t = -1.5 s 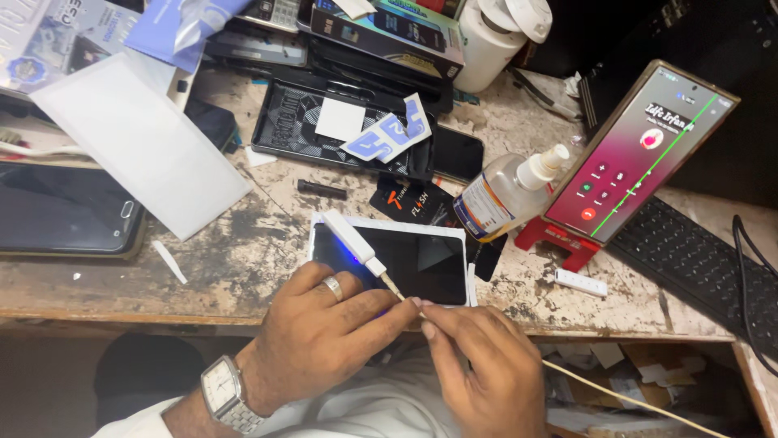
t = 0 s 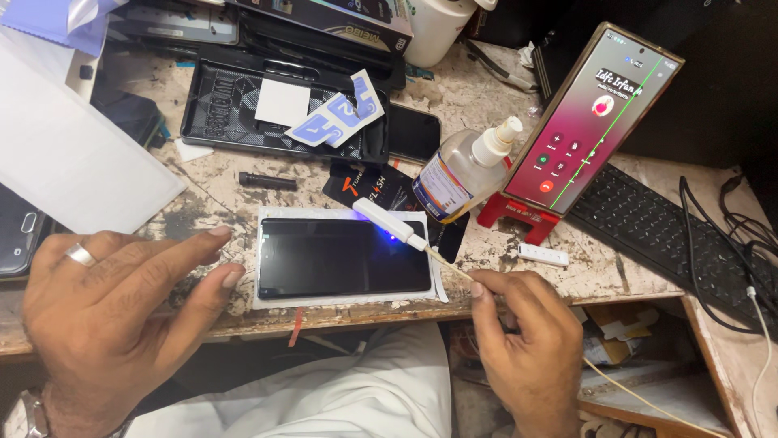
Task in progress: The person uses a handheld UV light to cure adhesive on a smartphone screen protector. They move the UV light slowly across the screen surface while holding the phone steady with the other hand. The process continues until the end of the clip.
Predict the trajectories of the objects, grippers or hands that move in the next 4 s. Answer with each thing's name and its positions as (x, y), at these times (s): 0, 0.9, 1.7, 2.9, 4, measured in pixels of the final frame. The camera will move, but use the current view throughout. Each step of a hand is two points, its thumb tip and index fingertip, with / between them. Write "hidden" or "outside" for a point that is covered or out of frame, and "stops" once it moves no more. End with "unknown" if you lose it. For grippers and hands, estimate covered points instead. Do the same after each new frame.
white corded UV light: (389, 224) (419, 228) (397, 253) (400, 262) (401, 264)
left hand: (232, 267)/(213, 241) (235, 270)/(219, 245) (437, 353)/(464, 312) (425, 364)/(453, 344) (427, 363)/(453, 348)
right hand: (478, 289)/(478, 271) (496, 303)/(500, 287) (458, 374)/(471, 376) (569, 211)/(600, 178) (578, 168)/(598, 138)

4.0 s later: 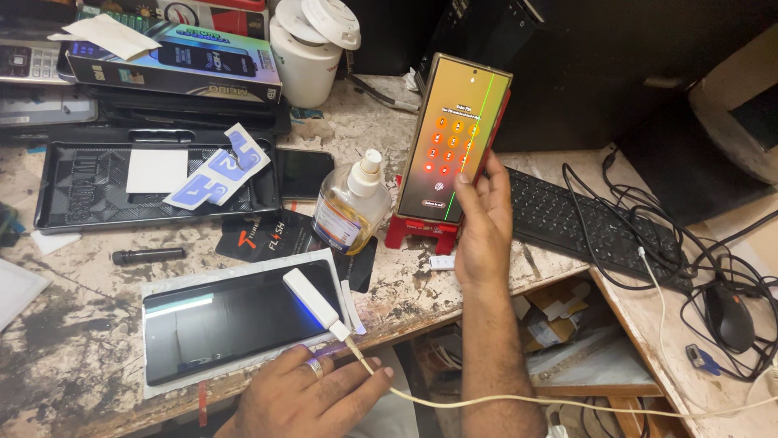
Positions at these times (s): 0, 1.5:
right hand: (463, 175)/(477, 145) (463, 196)/(495, 159)

